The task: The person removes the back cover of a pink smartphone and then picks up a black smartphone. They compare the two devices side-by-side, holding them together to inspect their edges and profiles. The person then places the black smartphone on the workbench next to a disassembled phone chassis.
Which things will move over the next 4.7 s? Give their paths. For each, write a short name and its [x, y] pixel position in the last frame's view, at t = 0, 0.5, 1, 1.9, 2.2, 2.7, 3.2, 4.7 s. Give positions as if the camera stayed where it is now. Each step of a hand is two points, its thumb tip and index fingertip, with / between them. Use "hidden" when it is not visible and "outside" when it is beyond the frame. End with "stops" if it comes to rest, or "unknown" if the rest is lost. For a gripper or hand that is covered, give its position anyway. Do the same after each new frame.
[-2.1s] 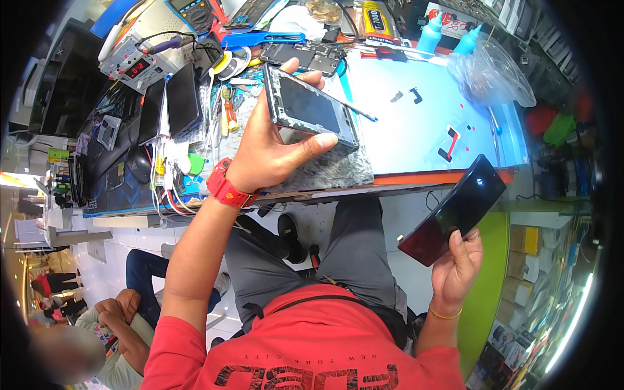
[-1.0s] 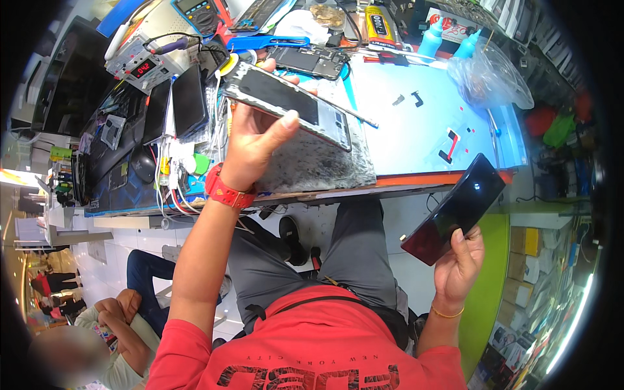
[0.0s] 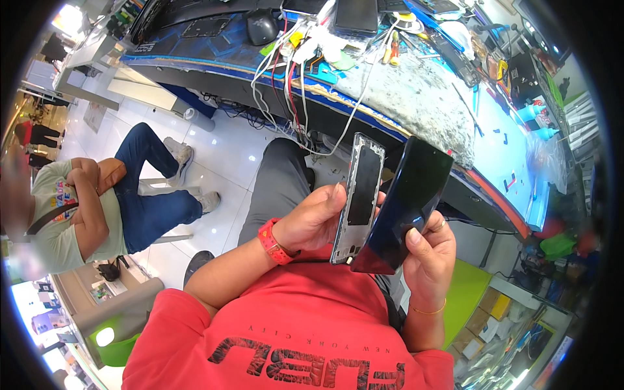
black phone screen panel: [403, 206] [384, 210] [382, 209] [378, 209] [377, 209] [376, 208] [373, 209] [371, 210]
left hand: [336, 184]/[377, 191] [335, 194]/[375, 193] [338, 195]/[377, 192] [341, 198]/[375, 194] [342, 198]/[377, 196] [341, 200]/[376, 190] [342, 205]/[375, 190] [345, 214]/[376, 192]
right hand: [410, 234]/[417, 226] [392, 236]/[401, 228] [391, 234]/[400, 226] [388, 232]/[395, 225] [388, 232]/[394, 225] [386, 231]/[393, 224] [386, 231]/[392, 223] [379, 229]/[389, 210]

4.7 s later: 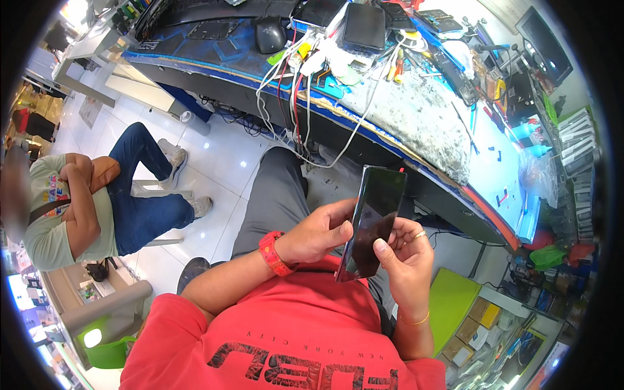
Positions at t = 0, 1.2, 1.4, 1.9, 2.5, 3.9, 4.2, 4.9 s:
open smartphone chassis: [367, 222] [364, 221] [364, 222] [358, 223] [361, 217] [352, 213] [353, 213] [380, 224]
black phone screen panel: [371, 223] [368, 221] [367, 222] [361, 223] [360, 216] [349, 214] [350, 213] [378, 227]
left hand: [349, 227]/[376, 205] [345, 219]/[378, 205] [346, 218]/[378, 206] [338, 217]/[378, 217] [360, 225]/[367, 216] [329, 202]/[346, 200] [327, 200]/[343, 201] [366, 236]/[366, 225]
right hand: [379, 241]/[388, 223] [371, 239]/[381, 218] [370, 240]/[382, 218] [366, 242]/[379, 219] [366, 249]/[394, 220] [359, 253]/[371, 245] [360, 252]/[372, 245] [398, 245]/[416, 224]

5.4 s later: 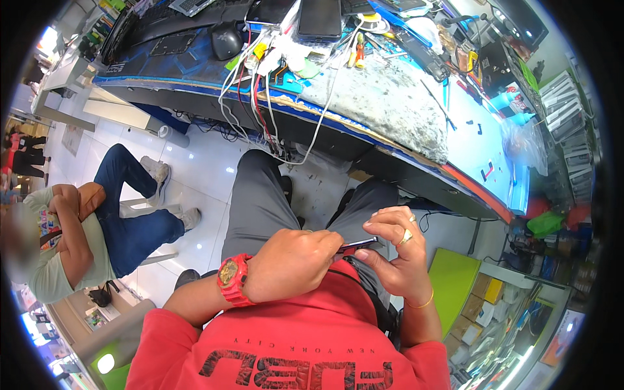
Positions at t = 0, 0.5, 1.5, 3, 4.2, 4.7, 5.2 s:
open smartphone chassis: [353, 246] [356, 252] [374, 241] [368, 247] [353, 248] [351, 254] [358, 240]
black phone screen panel: [353, 248] [356, 254] [374, 245] [367, 250] [353, 251] [351, 257] [358, 244]
left hand: [328, 255]/[331, 248] [328, 259]/[330, 254] [324, 261]/[326, 225] [333, 254]/[328, 243] [340, 248]/[336, 240] [344, 258]/[342, 247] [358, 239]/[358, 222]
right hand: [357, 254]/[369, 229] [355, 261]/[367, 245] [411, 245]/[423, 236] [408, 258]/[419, 246] [365, 261]/[377, 239] [355, 261]/[365, 253] [369, 245]/[373, 237]

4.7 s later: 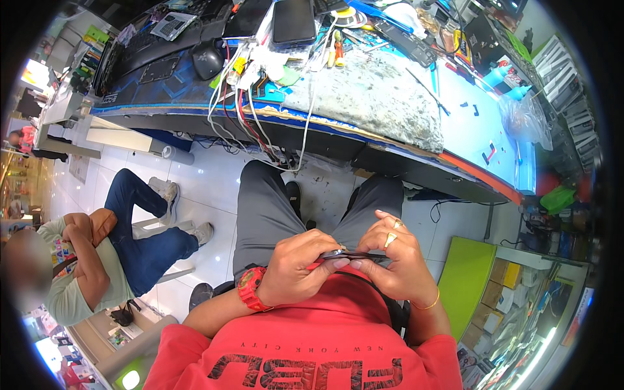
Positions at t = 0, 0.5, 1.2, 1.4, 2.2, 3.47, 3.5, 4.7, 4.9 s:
open smartphone chassis: [351, 256] [358, 241] [378, 226] [380, 225] [346, 236] [340, 238] [340, 239] [324, 235] [325, 236]
black phone screen panel: [351, 259] [357, 246] [376, 230] [378, 229] [348, 240] [343, 245] [343, 246] [329, 238] [329, 239]
left hand: [344, 262]/[340, 251] [354, 242]/[353, 224] [372, 236]/[374, 203] [370, 237]/[374, 204] [343, 237]/[344, 200] [337, 251]/[338, 211] [336, 251]/[338, 212] [302, 233]/[303, 191] [305, 235]/[304, 192]
right hand: [356, 263]/[365, 255] [369, 246]/[373, 238] [383, 241]/[376, 222] [383, 239]/[376, 224] [359, 250]/[371, 241] [356, 249]/[373, 237] [356, 250]/[373, 238] [347, 252]/[363, 247] [346, 252]/[361, 245]

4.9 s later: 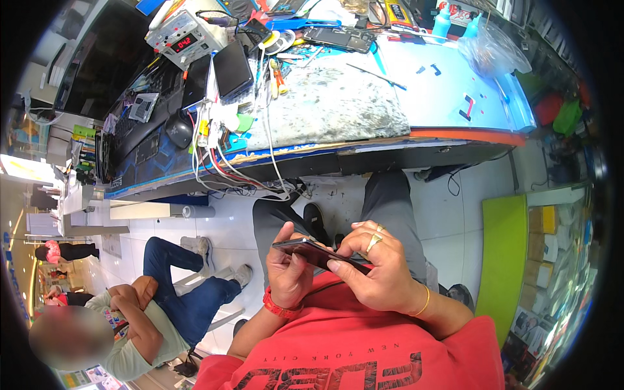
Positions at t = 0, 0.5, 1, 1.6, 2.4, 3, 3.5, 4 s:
open smartphone chassis: [318, 253] [339, 213] [346, 113] [329, 106] stops
left hand: [296, 259]/[285, 221] [372, 277]/[394, 278] [383, 229]/[396, 221] [340, 225]/[313, 199] [338, 219]/[306, 189] [333, 182]/[331, 153] [357, 133]/[343, 107] [357, 132]/[344, 106]
right hand: [336, 265]/[345, 255] [377, 204]/[360, 176] [357, 110]/[335, 81] [339, 99]/[311, 75] [334, 97]/[311, 58] [447, 89]/[441, 77] [372, 80]/[366, 78] [373, 83]/[366, 80]

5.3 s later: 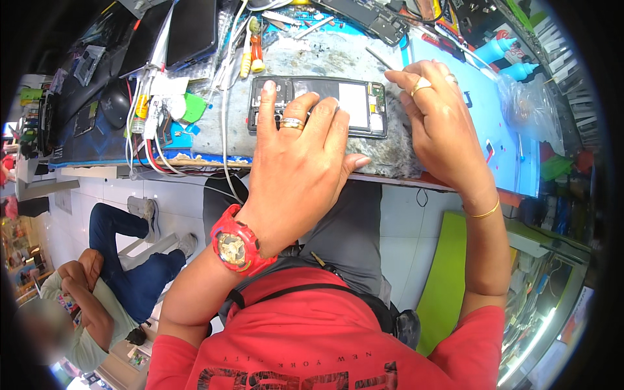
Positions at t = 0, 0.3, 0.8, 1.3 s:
left hand: [356, 159]/[343, 117] [360, 175]/[346, 127] outside/[187, 389] unknown
right hand: [414, 104]/[395, 82] [404, 106]/[384, 87] [440, 135]/[451, 139] [338, 257]/[340, 250]

